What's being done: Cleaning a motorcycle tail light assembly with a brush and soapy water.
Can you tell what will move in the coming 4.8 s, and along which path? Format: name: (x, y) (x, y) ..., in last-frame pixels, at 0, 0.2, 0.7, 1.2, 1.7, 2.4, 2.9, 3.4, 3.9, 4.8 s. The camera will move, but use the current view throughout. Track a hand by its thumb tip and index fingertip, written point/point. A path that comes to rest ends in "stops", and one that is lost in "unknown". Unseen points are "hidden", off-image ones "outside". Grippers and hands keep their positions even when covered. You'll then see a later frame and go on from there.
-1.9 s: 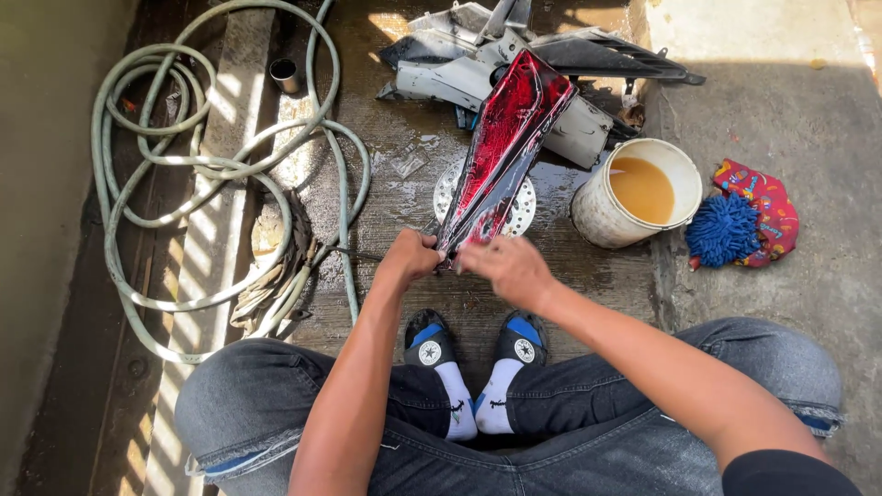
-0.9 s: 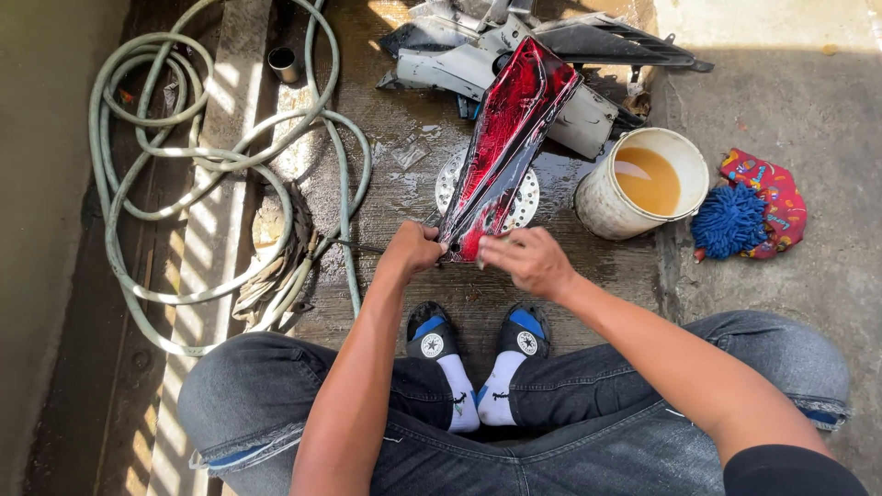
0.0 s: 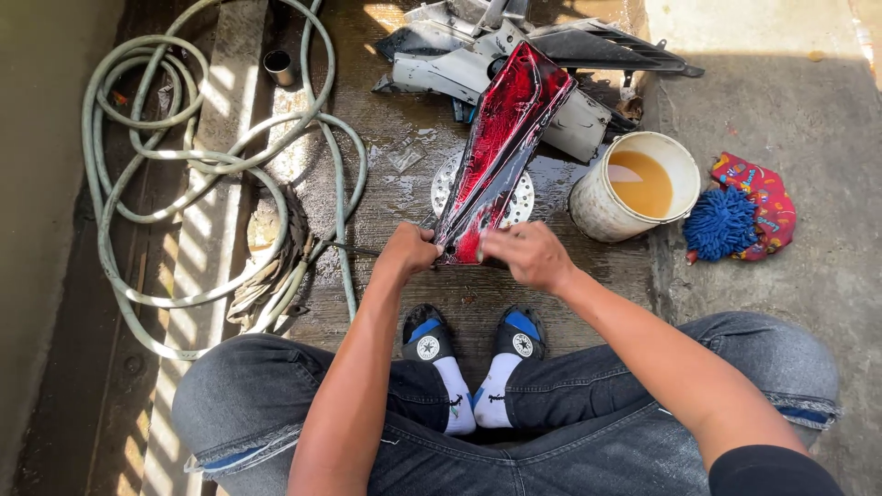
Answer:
left hand: (440, 247)/(429, 236) (441, 247)/(429, 236) (451, 251)/(441, 224) stops
right hand: (510, 243)/(478, 243) (509, 227)/(486, 221) (502, 233)/(471, 230) (506, 221)/(479, 215) (492, 218)/(461, 218) (490, 217)/(465, 211) (490, 220)/(456, 220) (479, 233)/(447, 231) (510, 209)/(481, 205) (506, 231)/(478, 228)

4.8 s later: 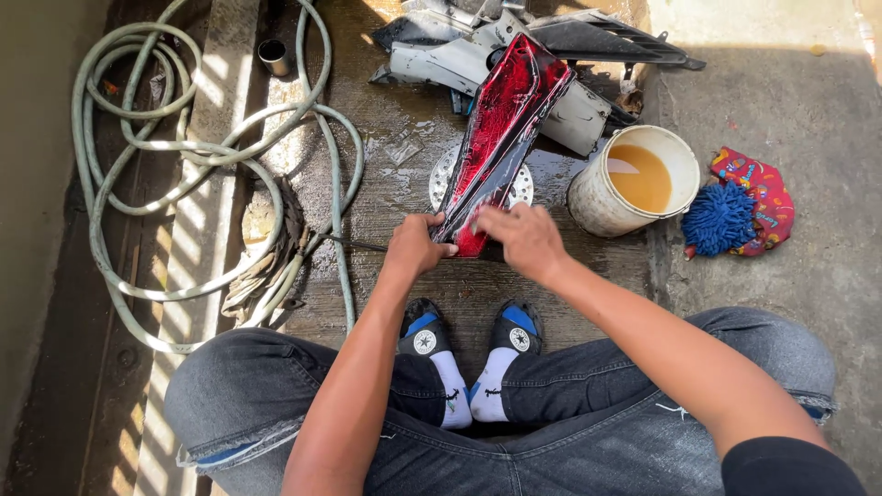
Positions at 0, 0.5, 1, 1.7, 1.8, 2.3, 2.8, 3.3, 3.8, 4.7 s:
right hand: (506, 225)/(477, 222) (508, 210)/(478, 208) (503, 250)/(473, 246) (504, 234)/(471, 229) (503, 217)/(480, 206) (485, 226)/(451, 221) (491, 214)/(459, 213) (488, 211)/(456, 209) (487, 231)/(453, 227) (506, 208)/(476, 199)

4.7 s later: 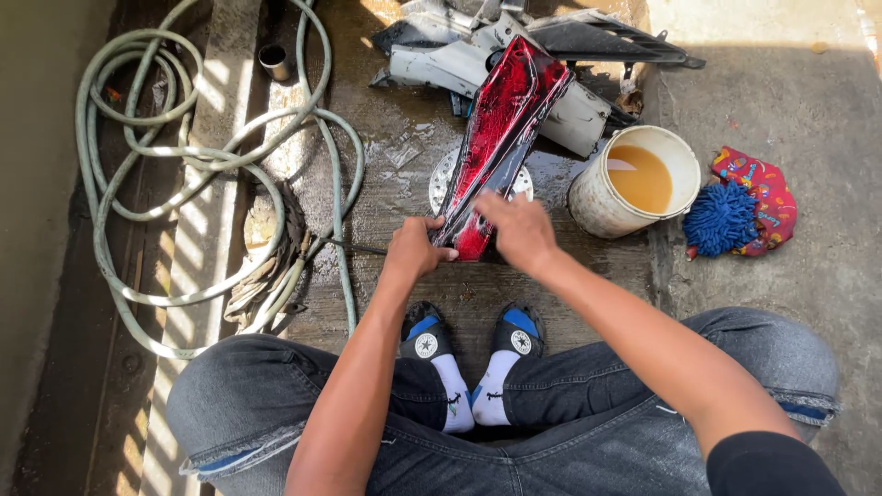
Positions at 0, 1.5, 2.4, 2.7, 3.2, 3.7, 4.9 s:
left hand: (452, 250)/(436, 220) (441, 247)/(441, 229) (440, 251)/(441, 232) (440, 250)/(440, 232) (440, 251)/(440, 231) (442, 253)/(440, 234) (447, 259)/(427, 250)
right hand: (505, 211)/(475, 203) (479, 258)/(448, 248) (495, 253)/(455, 252) (474, 274)/(441, 271) (499, 264)/(464, 264) (490, 270)/(454, 270) (464, 255)/(436, 256)

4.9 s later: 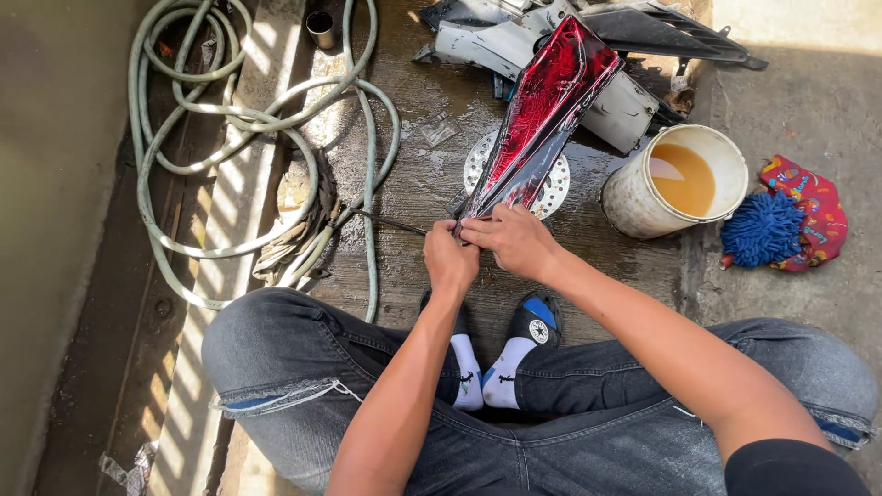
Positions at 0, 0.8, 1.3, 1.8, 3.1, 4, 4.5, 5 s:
red motorcycle tail light assembly: (537, 117) (541, 122) (540, 123) (537, 125) (554, 126) stops
reddish-brown scrubbing pad: hidden hidden hidden hidden (467, 208) (448, 196) (488, 153) (558, 136)
left hand: (474, 238)/(455, 227) (485, 242)/(443, 225) (482, 247)/(470, 220) (489, 249)/(468, 210) (456, 174)/(460, 182) (432, 170)/(431, 169) (501, 153)/(482, 136) (559, 128)/(539, 108)
right hand: (492, 235)/(464, 233) (499, 203)/(468, 206) (526, 244)/(485, 240) (549, 206)/(517, 189) (681, 163)/(669, 171) (503, 162)/(494, 174) (490, 182)/(493, 153) (543, 157)/(553, 129)

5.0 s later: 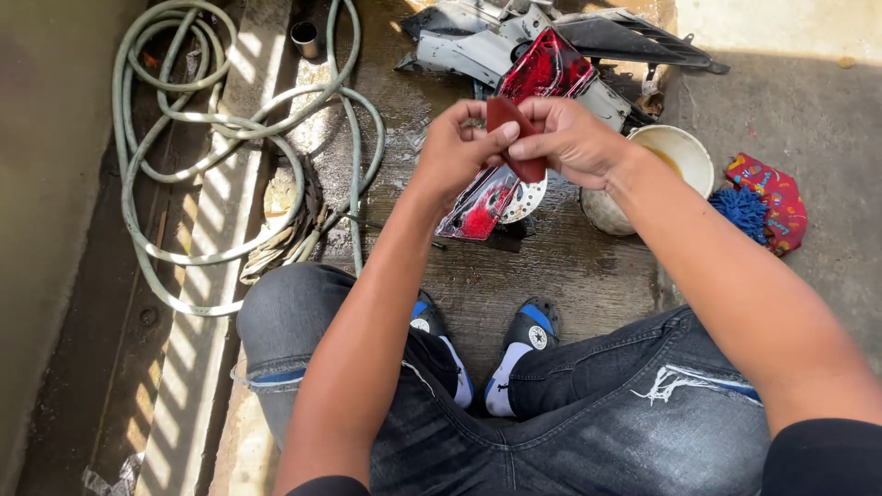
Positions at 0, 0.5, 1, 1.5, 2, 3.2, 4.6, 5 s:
reddish-brown scrubbing pad: (515, 138) (516, 187) hidden hidden hidden hidden hidden hidden
left hand: (517, 130)/(499, 113) (506, 184)/(493, 178) (479, 258)/(447, 216) (478, 261)/(452, 225) (475, 257)/(450, 224) stops
right hand: (501, 157)/(510, 131) (524, 188)/(510, 163) (483, 217)/(457, 215) (480, 230)/(461, 226) (485, 221)/(467, 215) (501, 219)/(478, 222) (494, 224)/(470, 215) (495, 207)/(461, 208)

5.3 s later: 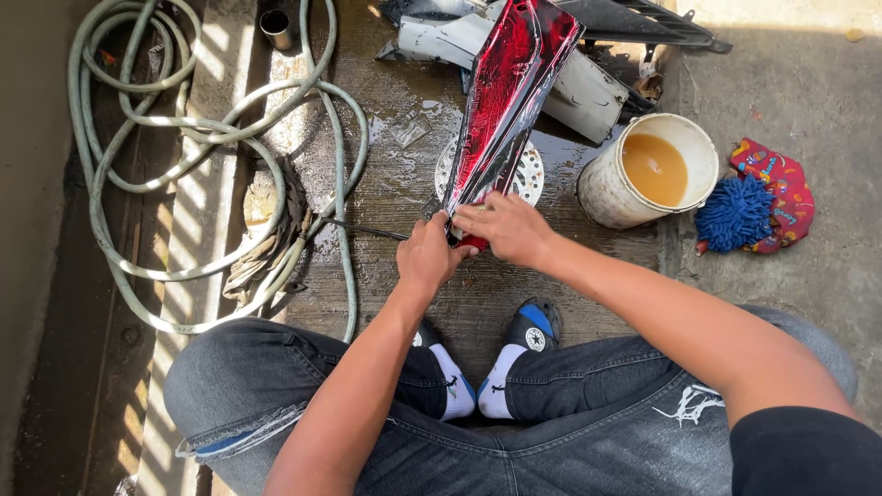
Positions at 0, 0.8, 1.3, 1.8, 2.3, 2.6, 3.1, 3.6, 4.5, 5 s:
left hand: (473, 253)/(444, 218) (473, 253)/(443, 218) (473, 254)/(445, 220) (472, 253)/(444, 219) (473, 254)/(446, 218) (473, 252)/(445, 218) (473, 252)/(445, 216) (472, 252)/(468, 206) (476, 254)/(485, 220) (474, 253)/(484, 219)
right hand: (492, 221)/(452, 218) (499, 198)/(473, 191) (482, 222)/(453, 214) (475, 215)/(463, 209) (485, 204)/(467, 198) (481, 208)/(467, 201) (491, 180)/(487, 175) (499, 177)/(486, 166) (499, 186)/(488, 182) (504, 179)/(488, 169)

